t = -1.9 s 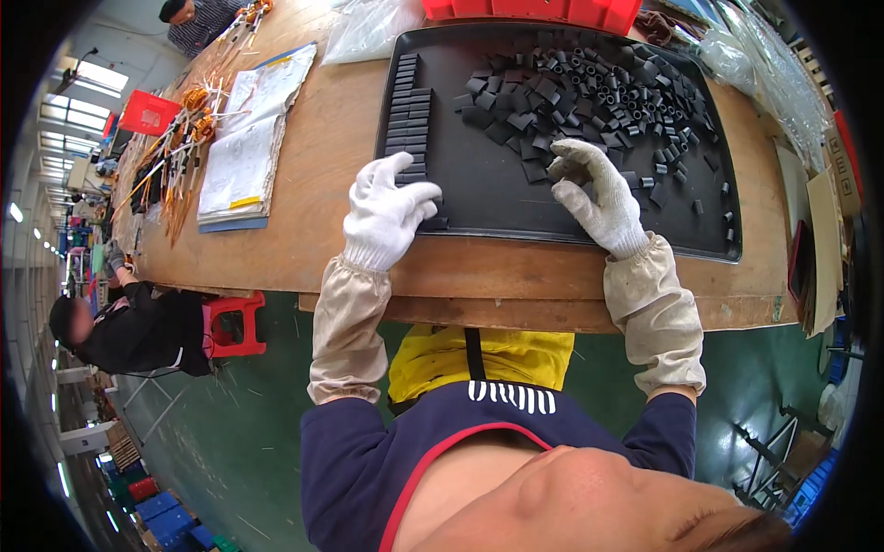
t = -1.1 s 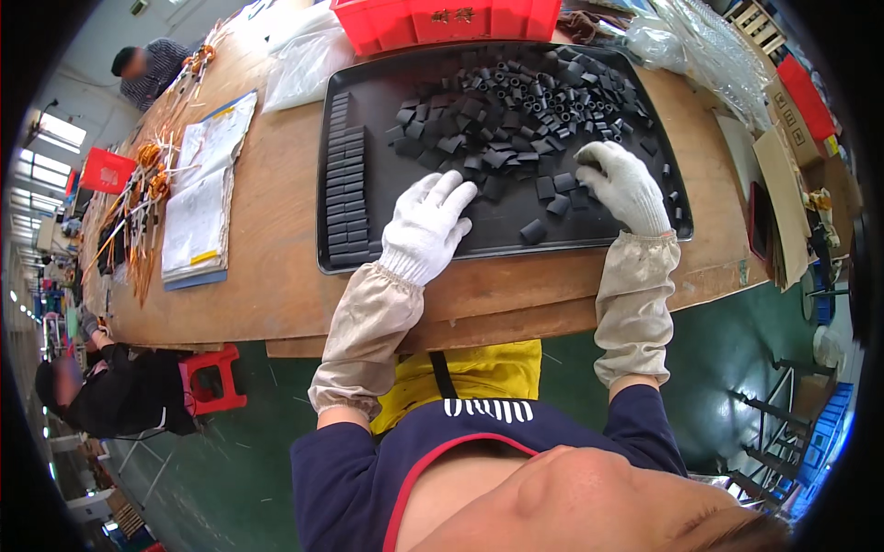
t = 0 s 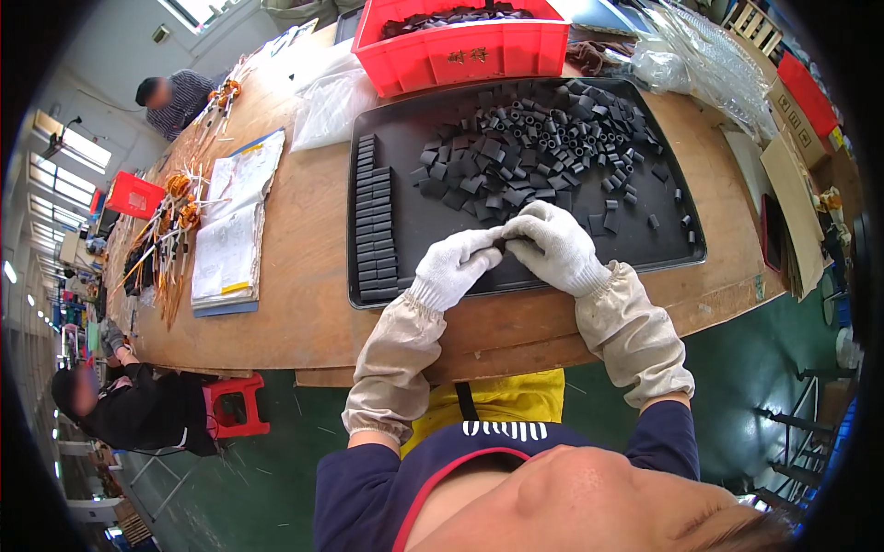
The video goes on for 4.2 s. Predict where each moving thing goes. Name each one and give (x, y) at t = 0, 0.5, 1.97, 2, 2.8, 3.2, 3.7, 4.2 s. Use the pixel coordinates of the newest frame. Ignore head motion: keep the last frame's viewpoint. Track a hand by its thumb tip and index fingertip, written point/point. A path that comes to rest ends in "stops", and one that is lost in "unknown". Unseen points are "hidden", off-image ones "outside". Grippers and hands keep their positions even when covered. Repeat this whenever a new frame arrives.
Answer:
black rubber sleeve: (497, 243) (500, 250) (403, 235) (396, 241) (407, 271) stops
small black tube: (506, 237) (508, 243) (410, 233) (403, 239) hidden hidden hidden hidden
black rubber sleeve: hidden hidden hidden hidden hidden hidden (450, 109) (529, 202)
left hand: (496, 258)/(498, 230) (502, 265)/(505, 245) (411, 251)/(412, 231) (395, 251)/(395, 231) (420, 210)/(427, 187) (468, 127)/(461, 106) (454, 115)/(450, 100) (509, 194)/(521, 191)
right hand: (513, 248)/(508, 234) (515, 244)/(514, 226) (516, 247)/(505, 227) (516, 247)/(505, 228) (507, 254)/(501, 237) (506, 253)/(500, 241) (507, 248)/(501, 235) (530, 211)/(525, 183)

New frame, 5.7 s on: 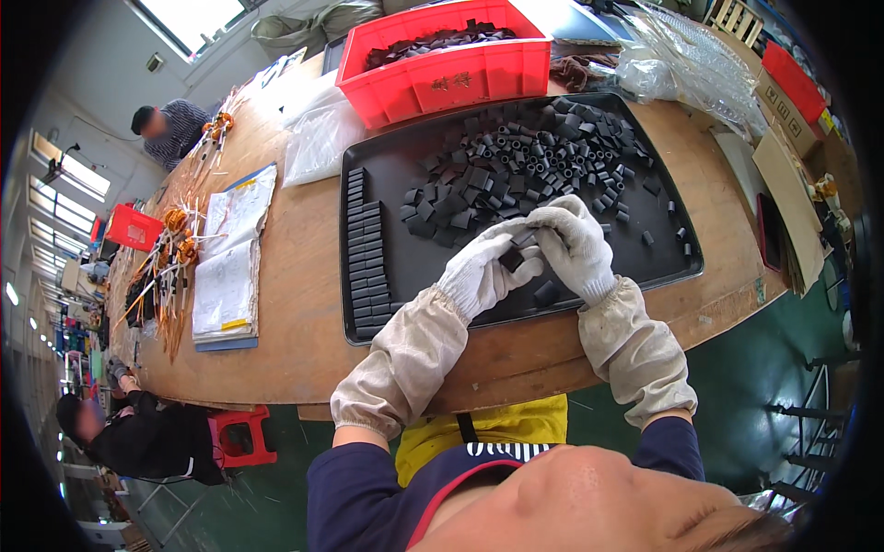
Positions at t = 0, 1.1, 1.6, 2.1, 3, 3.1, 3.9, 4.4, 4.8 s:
black rubber sleeve: (525, 237) (527, 234) (526, 233) (522, 233) (472, 226) (450, 239) (399, 297) stops
black rubber sleeve: (511, 258) hidden hidden hidden hidden hidden hidden (465, 280) (465, 271)
left hand: (509, 229)/(529, 222) (523, 241)/(524, 232) (519, 242)/(522, 232) (513, 237)/(521, 230) (469, 238)/(477, 220) (437, 251)/(453, 231) (379, 290)/(398, 266) (479, 275)/(476, 259) (469, 278)/(469, 240)
right hand: (542, 232)/(532, 218) (542, 231)/(530, 210) (547, 231)/(530, 214) (533, 239)/(527, 218) (540, 224)/(539, 197) (538, 227)/(537, 200) (555, 203)/(553, 188) (613, 173)/(615, 162) (597, 206)/(598, 192)

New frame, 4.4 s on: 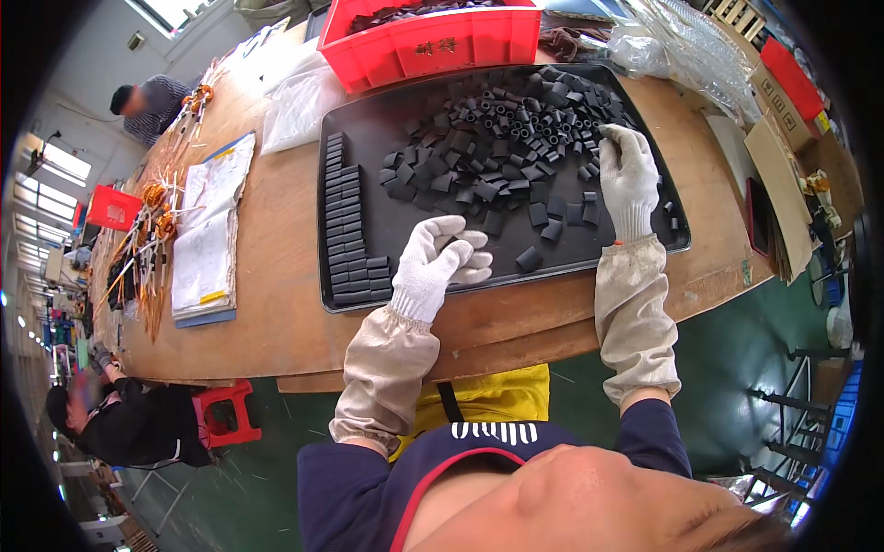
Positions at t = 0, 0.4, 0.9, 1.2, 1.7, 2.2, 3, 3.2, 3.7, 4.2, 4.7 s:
black rubber sleeve: (446, 244) (445, 234) (463, 241) (469, 236) (478, 245) (480, 237) (463, 246) (386, 238) (381, 245) (376, 253) (376, 253)
small black tube: hidden (584, 162) (524, 202) (475, 236) (480, 235) (486, 234) (475, 244) hidden hidden hidden hidden
black rubber sleeve: (529, 259) (529, 259) (529, 259) (529, 259) (529, 259) (529, 259) (529, 259) (529, 259) (529, 259) (493, 253) (460, 248)
small black tube: hidden hidden hidden hidden hidden hidden hidden hidden hidden (594, 167) (555, 184)
left hand: (460, 240)/(458, 223) (450, 242)/(450, 204) (454, 231)/(464, 230) (463, 235)/(466, 223) (482, 250)/(485, 233) (471, 249)/(471, 233) (468, 255)/(465, 233) (386, 247)/(386, 226) (382, 256)/(397, 231) (521, 280)/(530, 256) (454, 249)/(456, 228)
right hand: (601, 142)/(604, 131) (584, 175)/(585, 161) (488, 251)/(469, 242) (494, 245)/(478, 233) (498, 246)/(480, 239) (494, 242)/(490, 226) (486, 250)/(481, 230) (499, 221)/(495, 184) (532, 179)/(528, 153) (591, 169)/(594, 160) (556, 189)/(556, 181)

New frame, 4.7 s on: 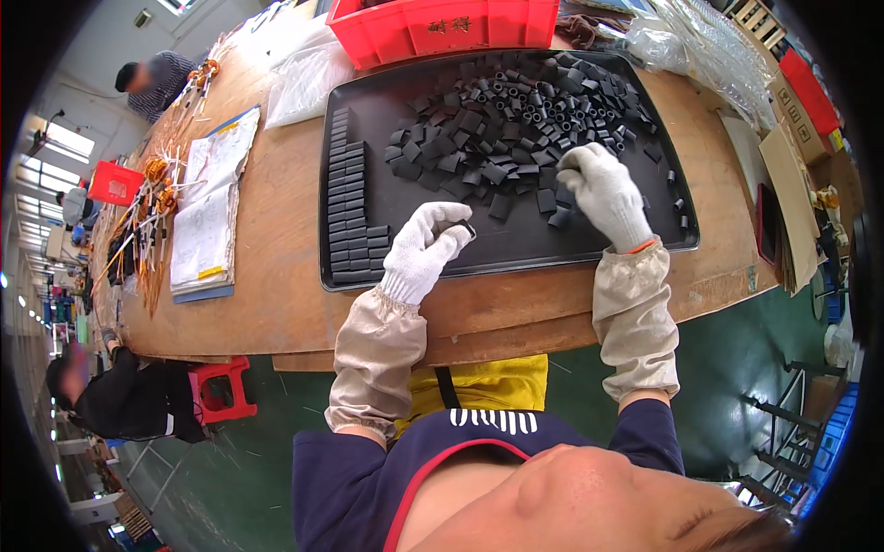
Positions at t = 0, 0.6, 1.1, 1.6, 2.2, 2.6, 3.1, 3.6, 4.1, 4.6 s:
black tray: (503, 163) (503, 163) (503, 163) (503, 163) (503, 163) (503, 163) (503, 163) (487, 159) (510, 185) (432, 177)
black rubber sleeve: (464, 230) (477, 227) (473, 224) (476, 220) (483, 222) (476, 222) (381, 220) (295, 250) stops
small black tube: (565, 171) (484, 224) (480, 222) (484, 220) (489, 218) hidden hidden hidden hidden hidden
left hand: (458, 231)/(462, 209) (476, 238)/(471, 223) (470, 237)/(467, 208) (472, 229)/(470, 211) (480, 236)/(479, 217) (472, 231)/(474, 210) (367, 226)/(376, 206) (343, 255)/(329, 222) (352, 293)/(343, 266) (278, 278)/(271, 256)
right hand: (566, 176)/(566, 169) (496, 231)/(490, 216) (492, 239)/(486, 218) (488, 252)/(486, 228) (497, 227)/(495, 210) (495, 228)/(486, 216) (504, 208)/(497, 197) (615, 171)/(616, 152) (699, 214)/(711, 212) (621, 184)/(636, 177)

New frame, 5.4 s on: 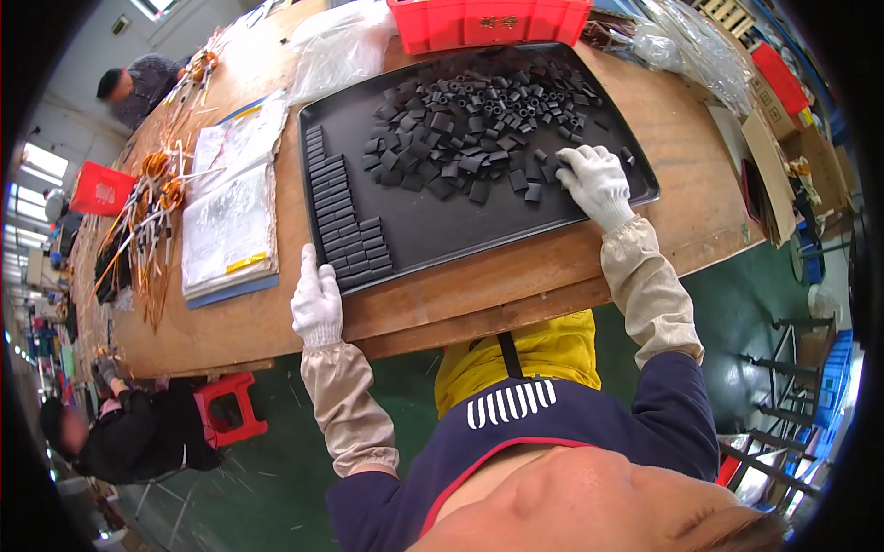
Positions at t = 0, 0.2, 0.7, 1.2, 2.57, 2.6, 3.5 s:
black rubber sleeve: hidden hidden (477, 183) (492, 169) (496, 181) stops
small black tube: (561, 163) (558, 162) (535, 142) (501, 161) (502, 182) stops
left hand: (325, 268)/(306, 246) (351, 249)/(338, 230) (485, 197)/(467, 187) (484, 182)/(481, 170) (494, 189)/(488, 173) (495, 191)/(490, 174) (490, 190)/(489, 181)
right hand: (562, 175)/(563, 157) (562, 168)/(562, 153) (537, 153)/(537, 136) (508, 175)/(498, 156) (513, 187)/(504, 173) stops

